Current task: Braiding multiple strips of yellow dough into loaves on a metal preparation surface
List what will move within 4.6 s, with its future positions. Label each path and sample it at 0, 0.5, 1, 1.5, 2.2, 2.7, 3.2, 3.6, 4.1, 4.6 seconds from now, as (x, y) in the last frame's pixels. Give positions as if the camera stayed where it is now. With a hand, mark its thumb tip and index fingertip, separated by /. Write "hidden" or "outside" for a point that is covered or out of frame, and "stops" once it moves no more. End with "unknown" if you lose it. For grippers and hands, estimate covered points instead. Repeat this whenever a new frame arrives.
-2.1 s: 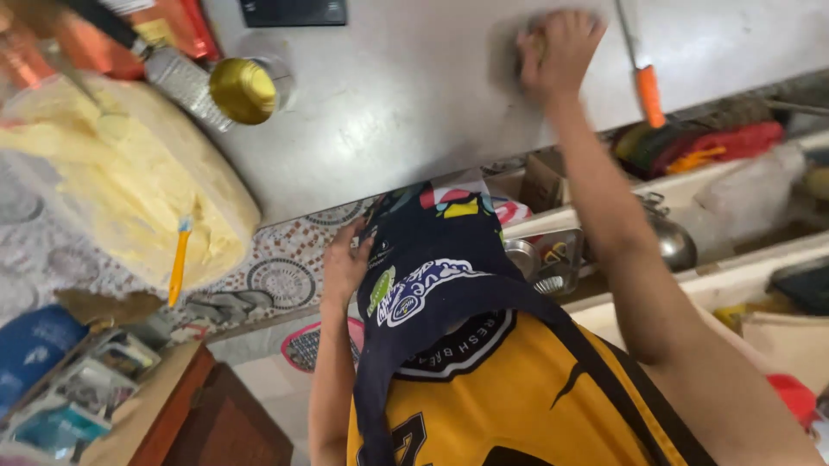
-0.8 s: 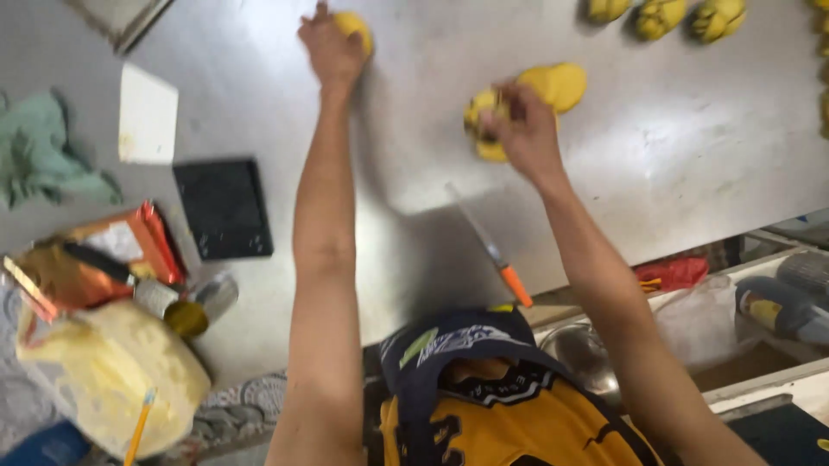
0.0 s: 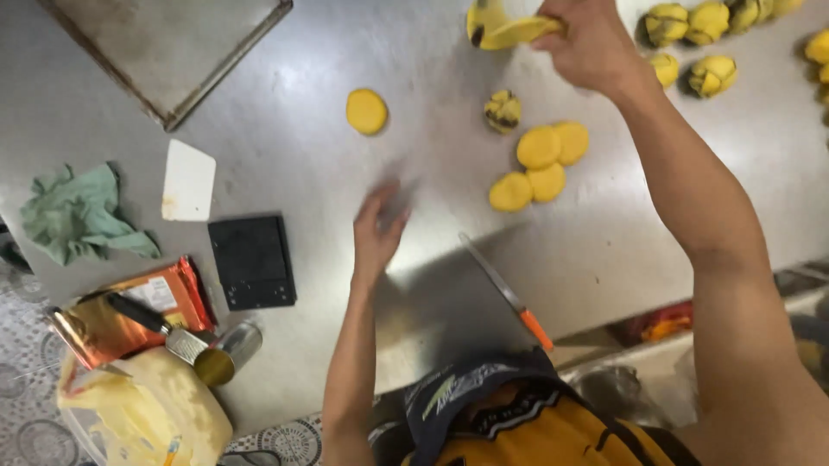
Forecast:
yellow dough piece with dark filling: (508, 26) (397, 386) (358, 346) (360, 330) (349, 406) (349, 406) (349, 406) (349, 406) (349, 406) (383, 396)
long knife with orange handle: (509, 294) (509, 294) (509, 294) (509, 294) (396, 274) (414, 318) (423, 281) (414, 265) (438, 327) (490, 309)
left hand: (404, 211)/(393, 187) (435, 383)/(436, 369) (448, 371)/(429, 339) (448, 365)/(422, 333) (403, 399)/(405, 373) (388, 400)/(389, 380) (391, 399)/(393, 383) (364, 405)/(366, 388) (382, 416)/(384, 399) (420, 390)/(423, 378)
right hand: (535, 37)/(540, 30) (415, 271)/(414, 267) (344, 236)/(377, 242) (406, 229)/(417, 215) (414, 327)/(398, 293) (427, 391)/(417, 357) (437, 342)/(424, 311) (427, 319)/(413, 289) (452, 402)/(442, 369) (494, 368)/(484, 349)

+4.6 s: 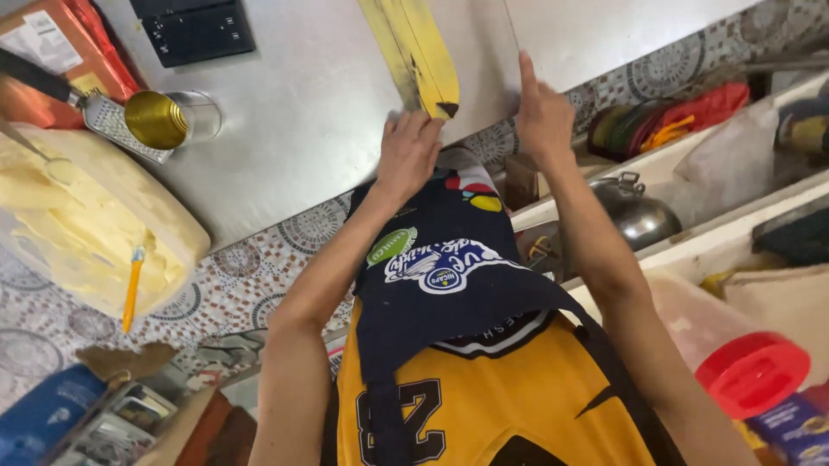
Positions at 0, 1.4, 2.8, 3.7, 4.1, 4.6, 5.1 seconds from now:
yellow dough piece with dark filling: (412, 54) outside outside outside outside outside outside
long knife with orange handle: (517, 39) (543, 25) stops
left hand: (439, 143)/(442, 123) outside outside (344, 20)/(332, 5) (401, 74)/(389, 59) (402, 37)/(402, 26) (334, 52)/(333, 10)
right hand: (528, 95)/(520, 56) outside (374, 87)/(366, 72) (305, 21)/(298, 20) outside (435, 72)/(433, 62) (385, 83)/(371, 66)

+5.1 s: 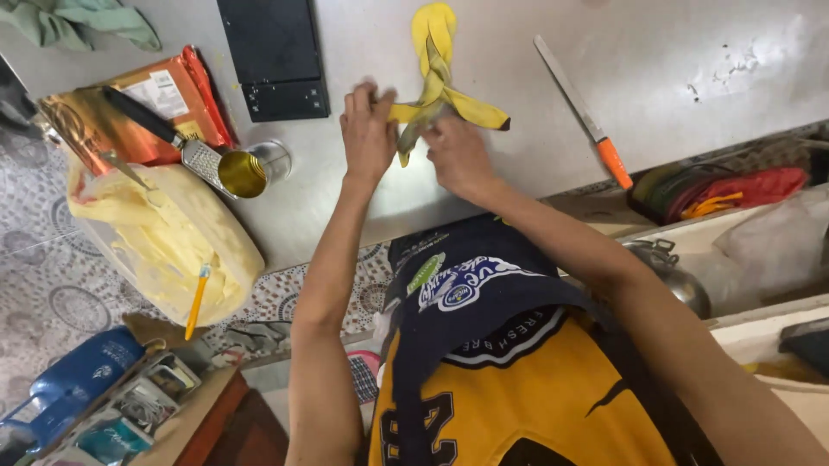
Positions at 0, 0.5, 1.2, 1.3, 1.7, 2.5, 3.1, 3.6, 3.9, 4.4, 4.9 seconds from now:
left hand: (390, 125)/(394, 93) (408, 127)/(407, 128) (452, 163)/(451, 150) (462, 154)/(459, 142) (416, 124)/(417, 102) (430, 164)/(423, 158) (444, 153)/(448, 147) (436, 165)/(435, 149) (441, 164)/(432, 151) (424, 32)/(424, 13) (429, 51)/(429, 28)
right hand: (430, 153)/(420, 137) (459, 116)/(455, 113) (493, 128)/(497, 120) (480, 141)/(482, 135) (464, 154)/(459, 138) (432, 142)/(427, 140) (456, 162)/(458, 154) (453, 161)/(452, 153) (445, 162)/(452, 155) (455, 22)/(455, 12) (436, 56)/(447, 33)

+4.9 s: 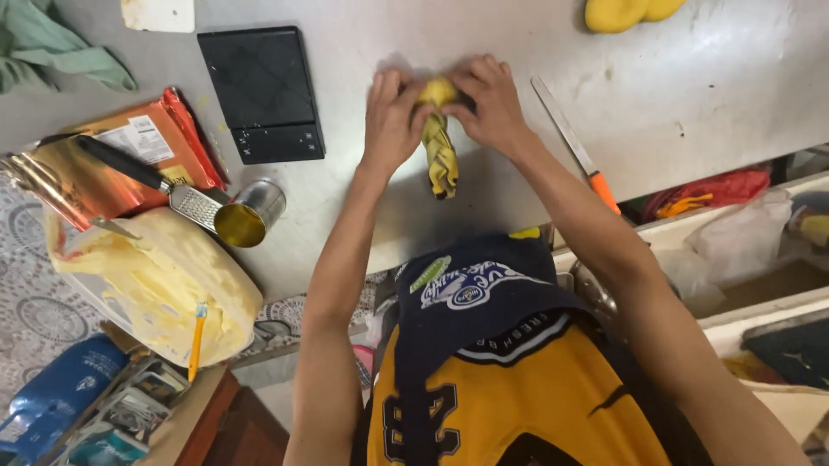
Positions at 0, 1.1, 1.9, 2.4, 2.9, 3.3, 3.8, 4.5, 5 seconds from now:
yellow dough piece with dark filling: (439, 129) (443, 164) (445, 192) (468, 193) (491, 194) (486, 179) (469, 164) (489, 151) outside
left hand: (432, 107)/(432, 86) (443, 178)/(438, 143) (449, 215)/(443, 181) (398, 244)/(382, 215) (405, 268)/(412, 256) (397, 253)/(408, 248) (402, 245)/(410, 241) (386, 261)/(395, 255) (508, 97)/(515, 88)
right hand: (439, 113)/(448, 86) (444, 191)/(435, 144) (443, 226)/(439, 184) (386, 226)/(399, 173) (466, 212)/(488, 192) (459, 181)/(477, 176) (442, 187)/(454, 151) (481, 176)/(495, 136) outside

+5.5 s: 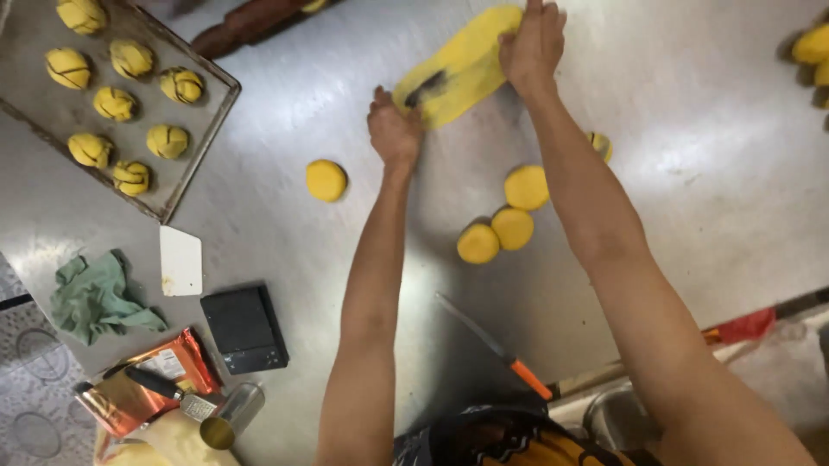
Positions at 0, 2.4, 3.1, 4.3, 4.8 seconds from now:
flat yellow dough strip with dark filling: (460, 71) (371, 341) (369, 375) (371, 336) (389, 362)
long knife with orange handle: (496, 348) (496, 348) (496, 348) (367, 327) (449, 408)
left hand: (418, 108)/(386, 96) (430, 434)/(419, 410) (414, 458)/(407, 437) (348, 330)/(339, 319) (374, 354)/(365, 344)

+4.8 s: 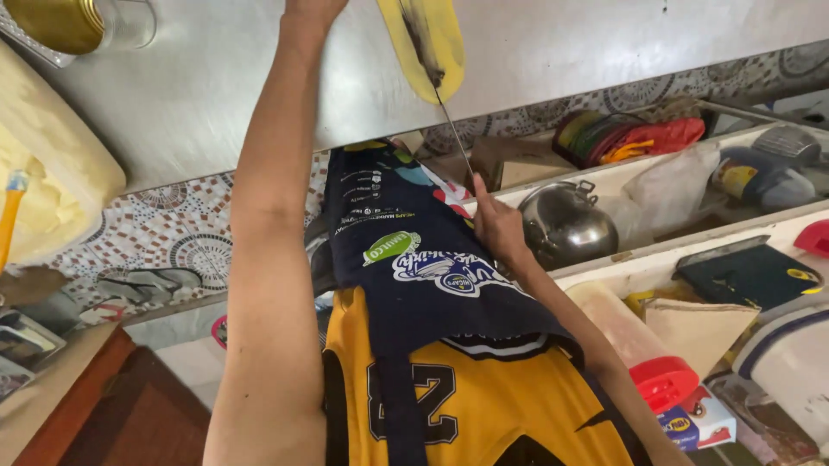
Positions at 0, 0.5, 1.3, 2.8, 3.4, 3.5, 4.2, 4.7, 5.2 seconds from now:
flat yellow dough strip with dark filling: (422, 39) (412, 12) (416, 36) (419, 4) (408, 8) (406, 3) stops
long knife with orange handle: (460, 145) outside (526, 51) (540, 10) stops
left hand: (398, 23)/outside outside (448, 104)/(440, 99) (489, 94)/(483, 74) (462, 103)/(456, 82) stops
right hand: (486, 208)/(478, 177) (448, 35)/outside (534, 113)/(539, 76) (699, 43)/outside (688, 128)/(704, 74) (669, 127)/(681, 91) (678, 52)/(681, 45) (694, 35)/(705, 28) (715, 18)/(725, 8)

